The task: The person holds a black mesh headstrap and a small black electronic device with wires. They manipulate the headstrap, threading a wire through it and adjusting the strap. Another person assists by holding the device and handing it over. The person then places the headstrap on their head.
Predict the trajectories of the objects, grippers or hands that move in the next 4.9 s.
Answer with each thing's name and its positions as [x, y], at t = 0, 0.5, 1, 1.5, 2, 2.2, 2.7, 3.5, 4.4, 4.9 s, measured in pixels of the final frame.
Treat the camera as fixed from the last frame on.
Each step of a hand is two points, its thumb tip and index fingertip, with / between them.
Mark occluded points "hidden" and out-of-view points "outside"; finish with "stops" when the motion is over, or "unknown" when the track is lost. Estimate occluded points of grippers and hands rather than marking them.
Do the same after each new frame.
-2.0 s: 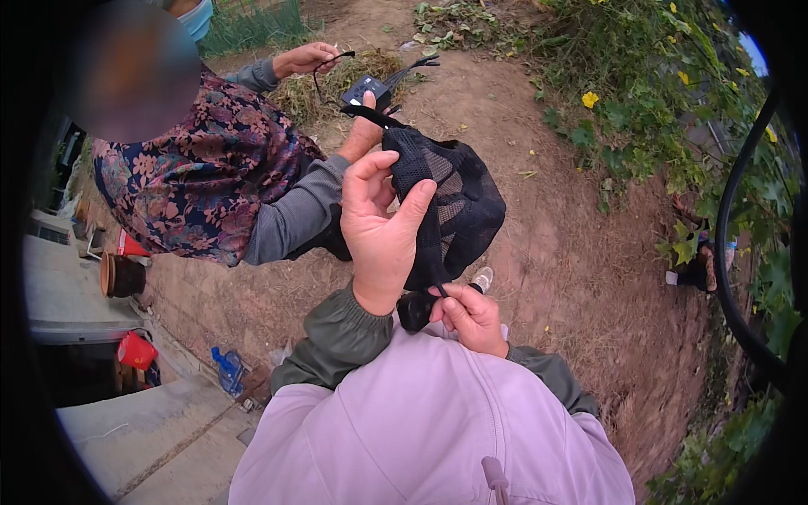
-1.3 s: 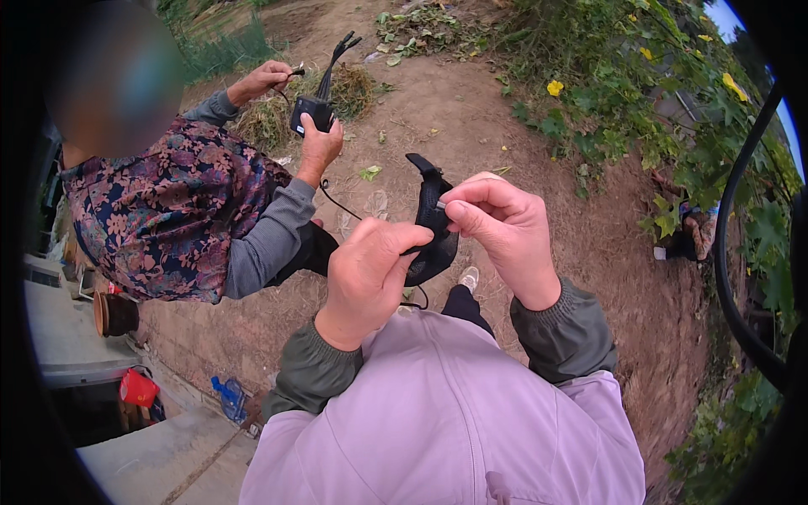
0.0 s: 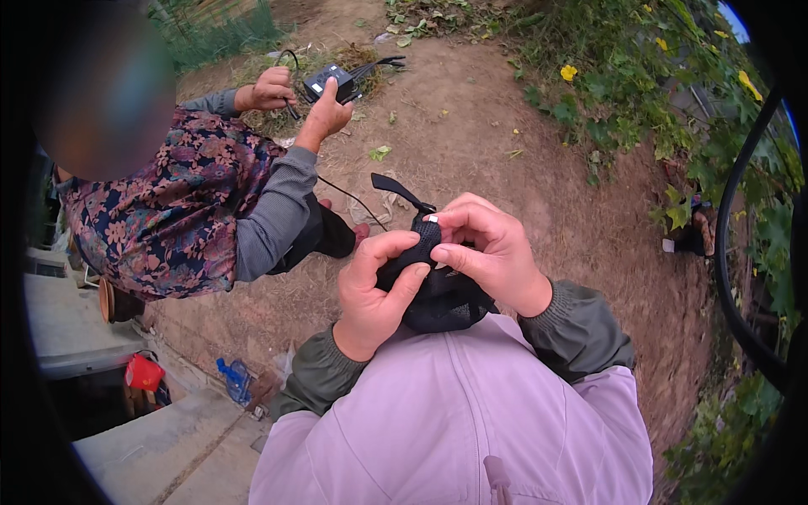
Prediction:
black mesh headstrap: [432, 273] [427, 287] [411, 289] [409, 288] [412, 292] [408, 287] [402, 184] [453, 168] [466, 169] [519, 187]
left hand: [419, 266]/[407, 237] [407, 282]/[395, 261] [394, 279]/[371, 254] [393, 281]/[379, 260] [391, 277]/[387, 270] [389, 275]/[383, 274] [344, 181]/[367, 165] [436, 171]/[434, 147] [398, 87]/[417, 105] [515, 179]/[482, 127]
right hand: [437, 247]/[436, 229] [427, 271]/[434, 247] [421, 270]/[431, 265] [417, 266]/[423, 256] [421, 245]/[414, 248] [425, 264]/[410, 247] [447, 278]/[449, 264] [458, 228]/[459, 227] [485, 281]/[470, 266] [516, 257]/[509, 258]

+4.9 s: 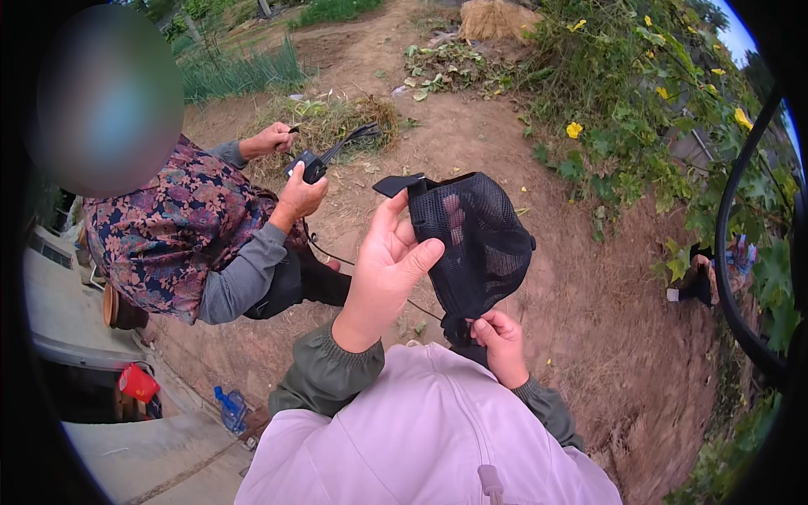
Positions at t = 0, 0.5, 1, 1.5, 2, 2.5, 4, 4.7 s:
black mesh headstrap: [468, 249] [506, 241] [479, 211] [450, 180] [448, 229] [436, 221] [391, 261] [385, 293]
left hand: [438, 242]/[416, 188] [485, 270]/[468, 233] [496, 251]/[501, 193] [483, 192]/[493, 162] [443, 173]/[449, 154] [419, 212]/[423, 192] [374, 278]/[375, 259] [375, 289]/[381, 263]
right hand: [476, 322]/[470, 323] [499, 307]/[491, 305] [485, 268]/[489, 252] [486, 216]/[496, 194] [475, 203]/[465, 194] [457, 230]/[465, 191] [423, 294]/[417, 282] [390, 297]/[397, 263]

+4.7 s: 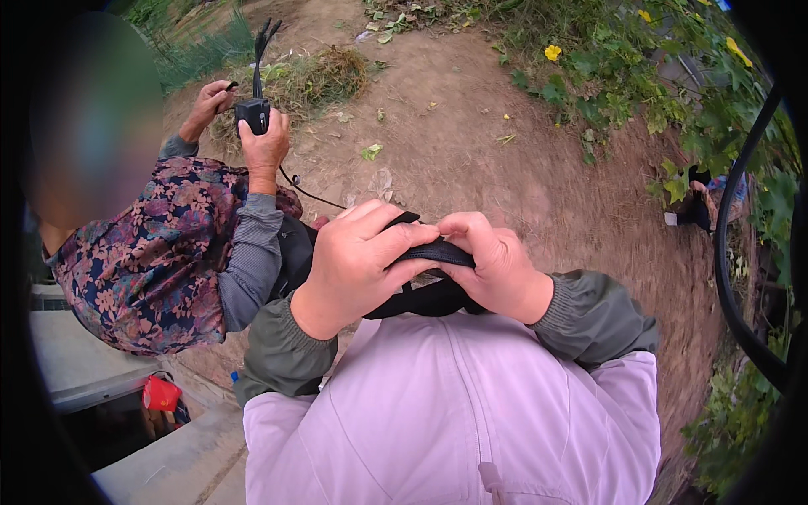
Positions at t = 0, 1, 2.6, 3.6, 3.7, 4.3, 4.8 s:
black mesh headstrap: [434, 263] [451, 189] [446, 206] [432, 280] [432, 285] [432, 287] [425, 269]
left hand: [421, 260]/[429, 233] [385, 280]/[368, 233] [432, 226]/[434, 195] [402, 266]/[411, 267] [407, 270]/[413, 272] [405, 285]/[406, 279] [409, 281]/[415, 269]
right hand: [436, 263]/[442, 228] [472, 285]/[458, 284] [449, 280]/[453, 273] [446, 289]/[438, 265] [449, 288]/[444, 266] [452, 293]/[459, 277] [454, 287]/[456, 269]

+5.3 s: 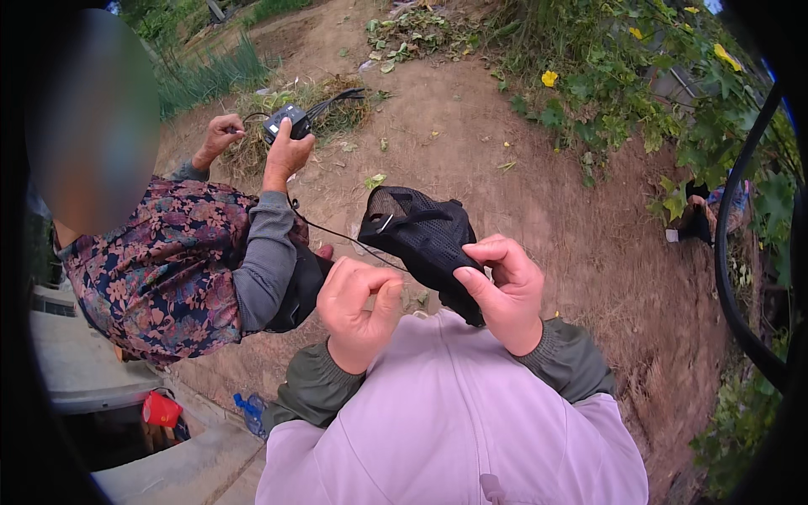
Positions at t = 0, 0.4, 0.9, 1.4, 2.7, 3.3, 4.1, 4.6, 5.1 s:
black mesh headstrap: [425, 240] [420, 226] [423, 232] [442, 199] [451, 251] [450, 265] [448, 254] [435, 245] [431, 240]
left hand: [398, 277]/[389, 267] [413, 248]/[406, 215] [421, 252]/[429, 223] [428, 210]/[433, 199] [447, 255]/[456, 247] [442, 269]/[449, 273] [459, 280]/[445, 259] [431, 254]/[429, 241] [427, 232]/[415, 221]
right hand: [454, 273]/[464, 254] [438, 269]/[447, 251] [440, 262]/[445, 252] [444, 239]/[464, 228] [466, 267]/[469, 262] [470, 299]/[471, 285] [470, 281]/[464, 262] [458, 264]/[451, 252] [452, 261]/[444, 251]

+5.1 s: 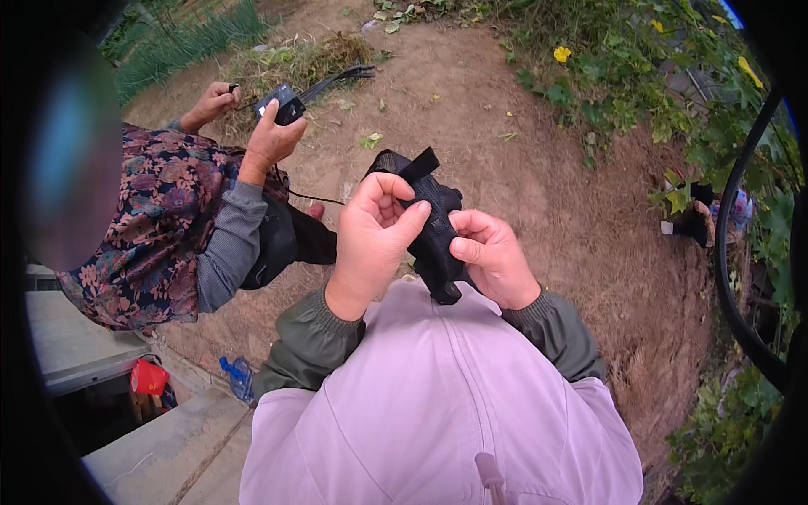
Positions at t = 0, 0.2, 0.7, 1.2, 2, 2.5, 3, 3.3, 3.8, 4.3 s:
black mesh headstrap: [429, 217] [430, 217] [433, 212] [437, 220] [480, 191] [508, 150] [501, 144] [498, 142] [503, 133] [504, 129]
left hand: [426, 208]/[412, 194] [426, 210]/[419, 196] [437, 226]/[427, 187] [427, 228]/[423, 224] [471, 216]/[457, 208] [495, 167]/[489, 162] [490, 158]/[486, 151] [490, 163]/[487, 145] [499, 137]/[490, 134] [500, 126]/[497, 126]
right hand: [452, 243]/[443, 229] [455, 240]/[442, 224] [456, 239]/[459, 224] [456, 245]/[455, 231] [499, 222]/[492, 210] [523, 178]/[516, 168] [512, 164]/[512, 156] [519, 153]/[511, 147] [523, 147]/[514, 143] [523, 142]/[515, 138]

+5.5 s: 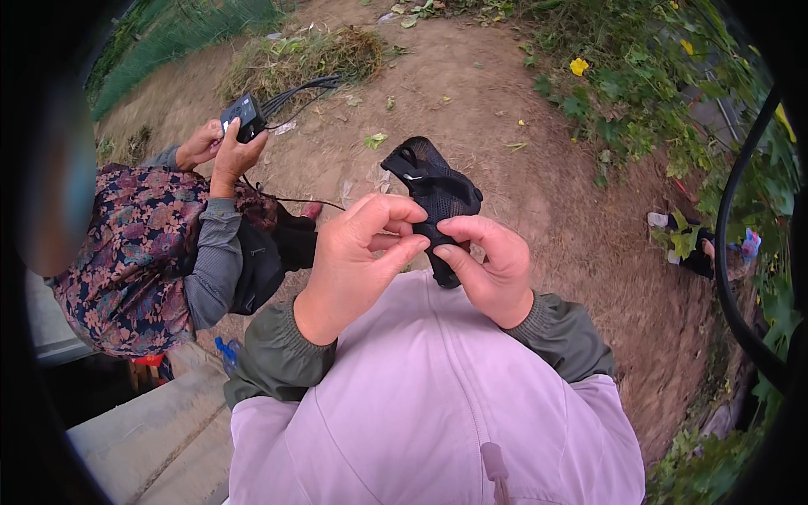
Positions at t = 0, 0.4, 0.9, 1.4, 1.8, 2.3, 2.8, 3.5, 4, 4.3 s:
black mesh headstrap: [437, 205] [437, 201] [427, 197] [411, 197] [408, 198] [391, 193] [397, 195] [423, 255] [441, 285] [424, 282]
left hand: [420, 242]/[414, 219] [420, 243]/[412, 233] [416, 243]/[412, 201] [405, 244]/[398, 224] [414, 269]/[396, 220] [403, 254]/[381, 210] [400, 260]/[378, 219] [424, 308]/[407, 281] [441, 329]/[427, 299] [430, 329]/[413, 302]
right hand: [440, 248]/[446, 226] [438, 249]/[447, 226] [439, 226]/[446, 201] [422, 241]/[429, 210] [416, 235]/[420, 211] [393, 240]/[403, 193] [395, 234]/[407, 221] [426, 292]/[434, 273] [445, 326]/[452, 305] [432, 329]/[439, 302]

